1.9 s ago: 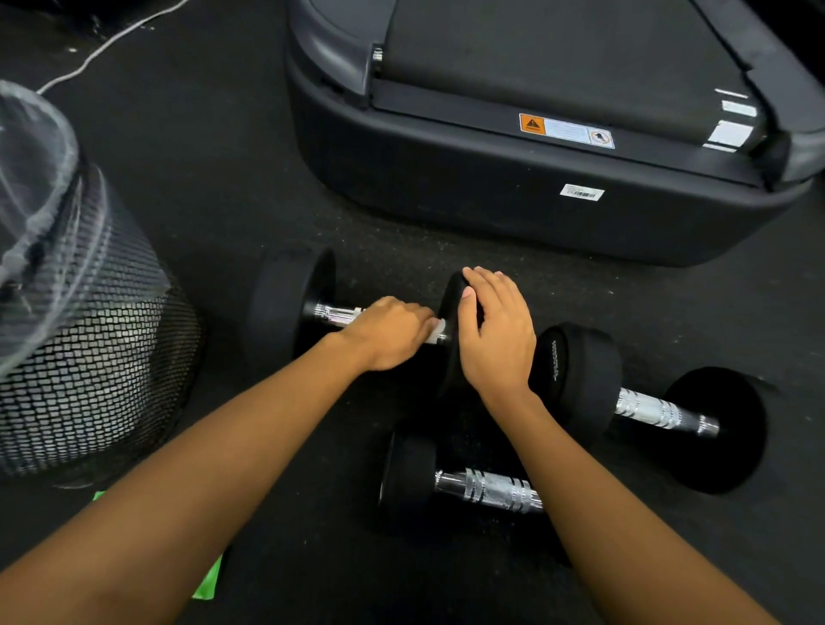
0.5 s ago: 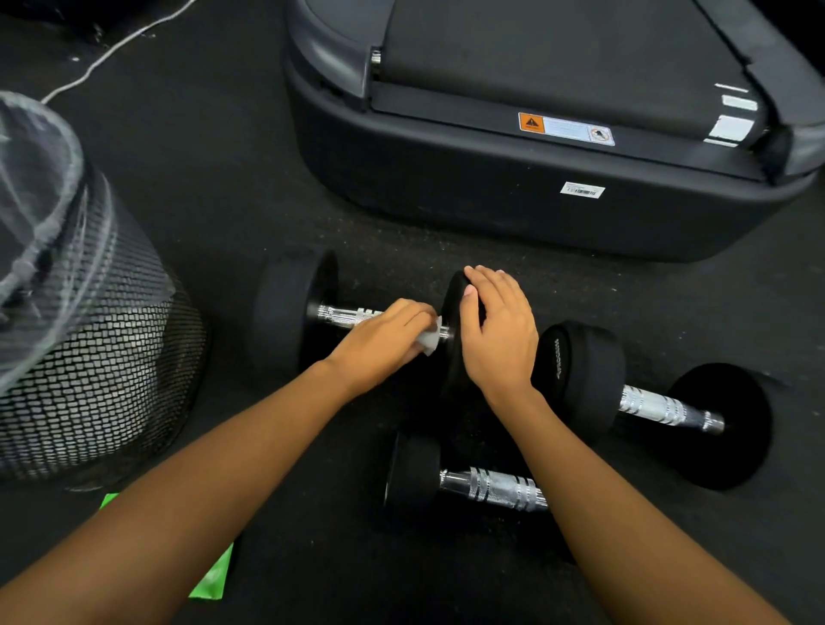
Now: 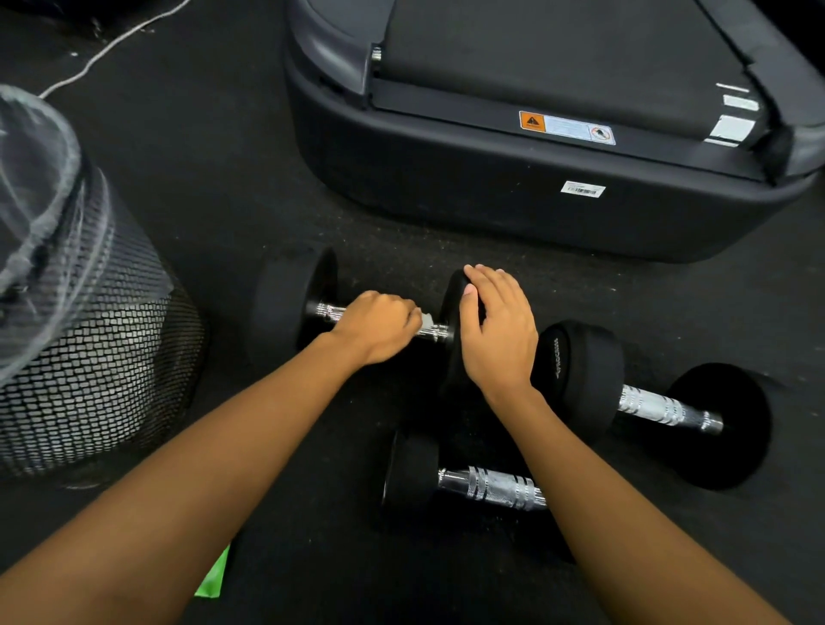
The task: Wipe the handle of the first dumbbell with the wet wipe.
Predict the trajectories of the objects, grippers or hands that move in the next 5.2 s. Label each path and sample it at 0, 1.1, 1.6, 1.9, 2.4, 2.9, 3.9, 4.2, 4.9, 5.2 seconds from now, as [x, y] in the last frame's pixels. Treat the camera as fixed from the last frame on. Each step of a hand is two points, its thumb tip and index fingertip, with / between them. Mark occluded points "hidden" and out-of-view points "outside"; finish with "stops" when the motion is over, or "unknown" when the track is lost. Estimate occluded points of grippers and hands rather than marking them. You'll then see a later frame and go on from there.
white wet wipe: [425, 323] [425, 336] [419, 334] [439, 341] [433, 328] [432, 325] [430, 335] [429, 337] [416, 333] [440, 326]
left hand: [420, 304]/[409, 313] [428, 332]/[431, 313] [401, 347]/[415, 329] [423, 345]/[436, 329] [436, 322]/[432, 313] [427, 310]/[423, 323] [434, 336]/[435, 311] [412, 344]/[425, 325] [418, 335]/[422, 308] [437, 311]/[424, 324]

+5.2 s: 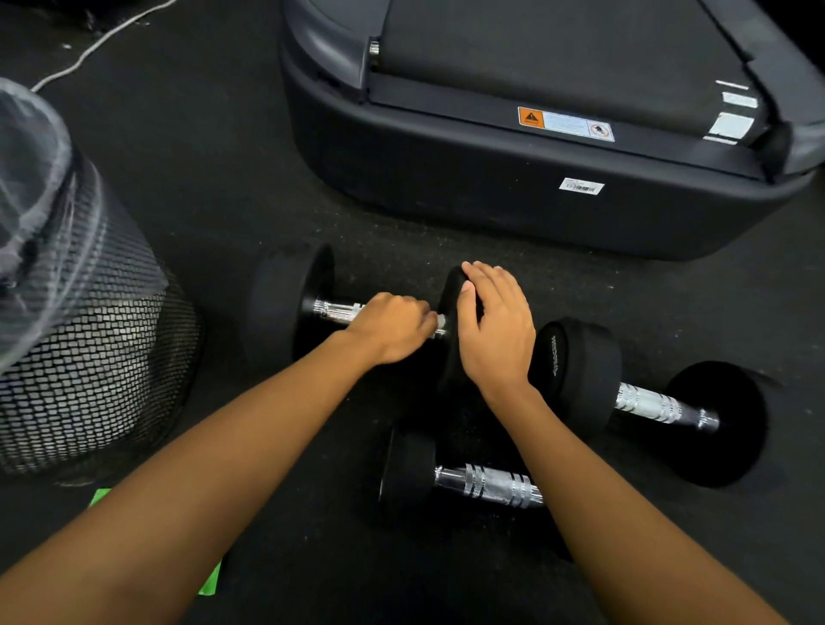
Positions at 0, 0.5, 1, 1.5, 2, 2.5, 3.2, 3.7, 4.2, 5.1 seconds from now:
white wet wipe: [437, 323] [435, 330] [422, 330] [435, 333] [411, 325] [427, 323] [420, 334] [420, 321] [429, 322] [432, 336]
left hand: [434, 308]/[421, 321] [437, 323]/[437, 315] [416, 342]/[420, 315] [421, 349]/[429, 321] [422, 295]/[401, 315] [431, 305]/[418, 316] [416, 344]/[424, 318] [420, 306]/[417, 307] [427, 308]/[414, 320] [426, 343]/[435, 316]

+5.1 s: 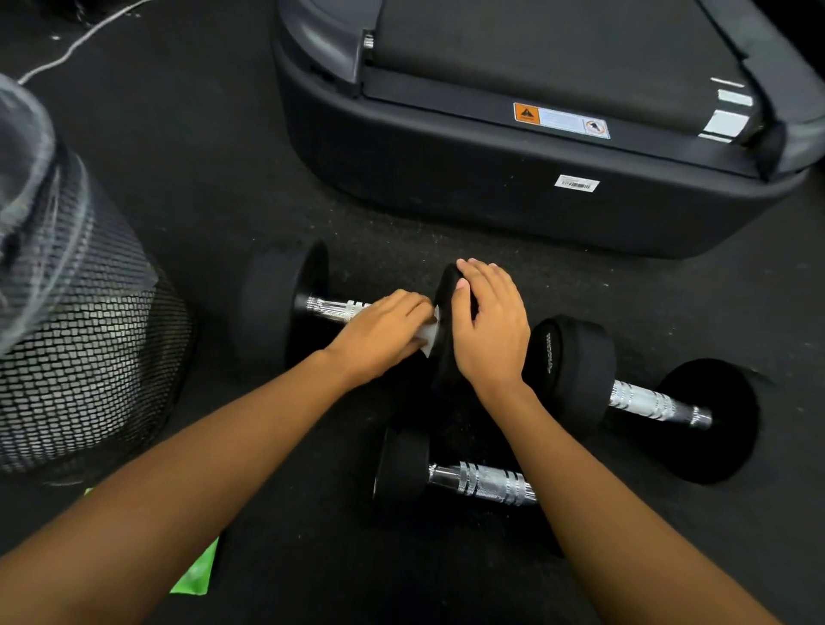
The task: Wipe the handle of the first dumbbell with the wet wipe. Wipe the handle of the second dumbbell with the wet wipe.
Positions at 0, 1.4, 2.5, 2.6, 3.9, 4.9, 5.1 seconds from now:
white wet wipe: [427, 334] [455, 268] [670, 352] [650, 361] [598, 391] [591, 389] [620, 394]
left hand: [420, 340]/[430, 313] [475, 277]/[462, 240] [645, 340]/[659, 335] [643, 319]/[655, 309] [611, 326]/[607, 317] stops
right hand: [466, 280]/[463, 260] [486, 294]/[483, 254] [672, 350]/[679, 328] [661, 352]/[659, 333] [599, 380]/[587, 363] [599, 381]/[587, 359] [629, 391]/[612, 364]

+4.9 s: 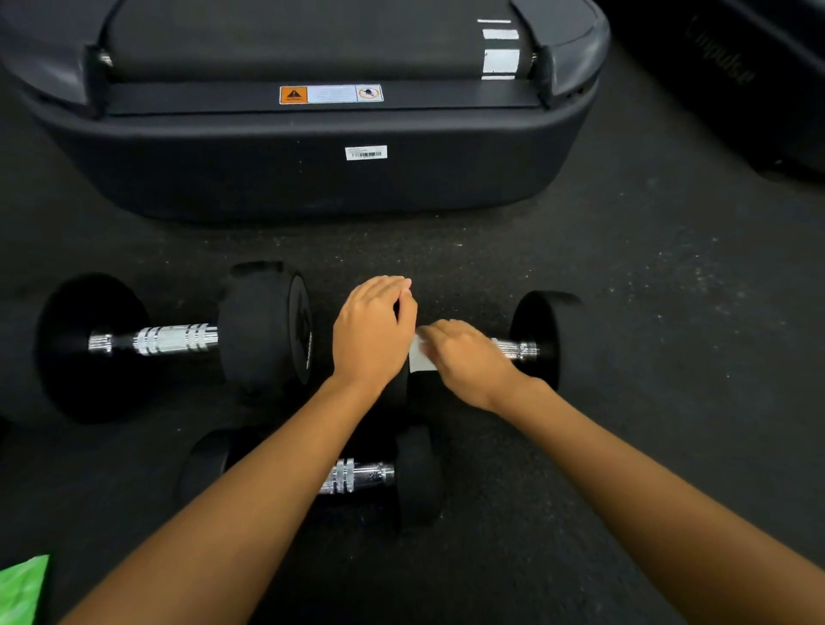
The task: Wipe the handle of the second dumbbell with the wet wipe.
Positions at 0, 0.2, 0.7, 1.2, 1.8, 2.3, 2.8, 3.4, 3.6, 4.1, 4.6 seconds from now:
white wet wipe: [423, 353] [449, 351] [448, 352] [439, 351] [429, 352] [426, 351] [439, 346] [434, 351] [443, 348] [425, 355] [436, 350]
right hand: [425, 343]/[417, 325] [453, 345]/[439, 322] [447, 349]/[435, 325] [436, 367]/[438, 340] [418, 349]/[414, 328] [417, 342]/[413, 330] [436, 332]/[433, 336] [432, 345]/[423, 336] [438, 342]/[437, 337] [425, 370]/[424, 345] [444, 373]/[441, 350]

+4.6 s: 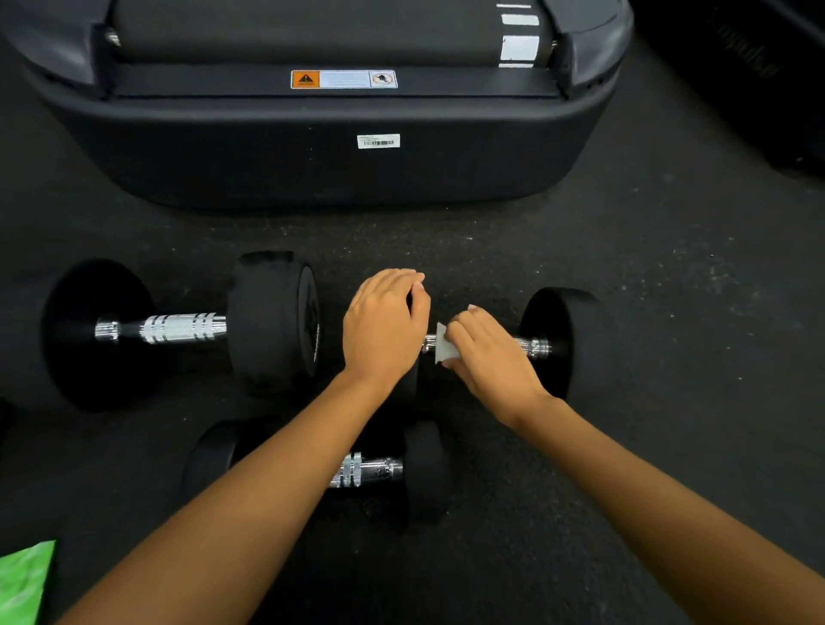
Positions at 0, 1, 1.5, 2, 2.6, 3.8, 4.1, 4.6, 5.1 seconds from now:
right hand: [452, 367]/[449, 344] [427, 335]/[419, 330] [440, 346]/[430, 326] [448, 356]/[440, 319] [442, 349]/[435, 322] [440, 356]/[424, 320] [441, 327]/[444, 344] [436, 327]/[430, 329] [425, 337]/[422, 334]

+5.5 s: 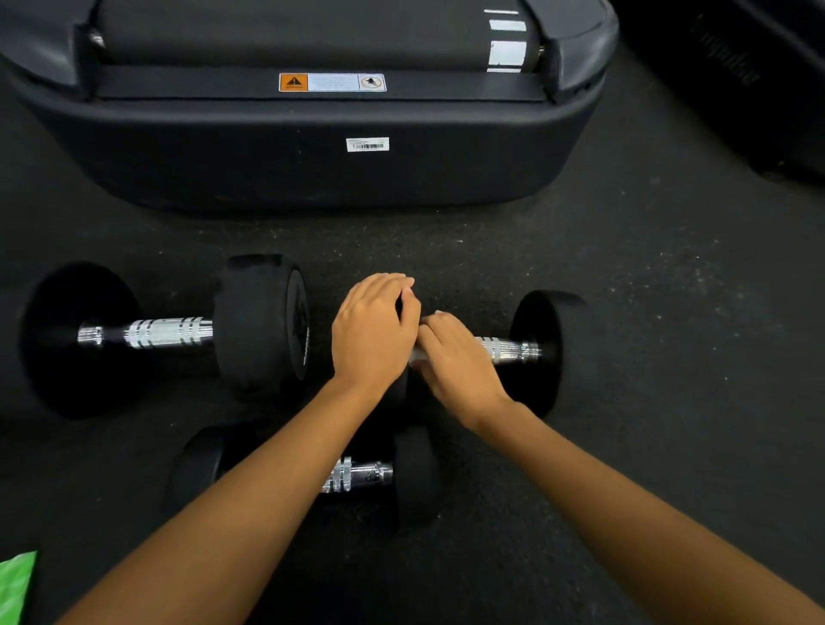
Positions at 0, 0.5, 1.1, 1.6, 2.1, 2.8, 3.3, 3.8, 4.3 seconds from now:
white wet wipe: [418, 353] [438, 349] [422, 356] [441, 340] [444, 343] [426, 351] [418, 351] [422, 350] [427, 353]
right hand: [421, 368]/[416, 345] [444, 361]/[440, 336] [422, 342]/[418, 334] [436, 321]/[447, 345] [442, 326]/[449, 343] [434, 367]/[429, 346] [420, 339]/[420, 339] [420, 338]/[419, 342] [426, 342]/[424, 333]

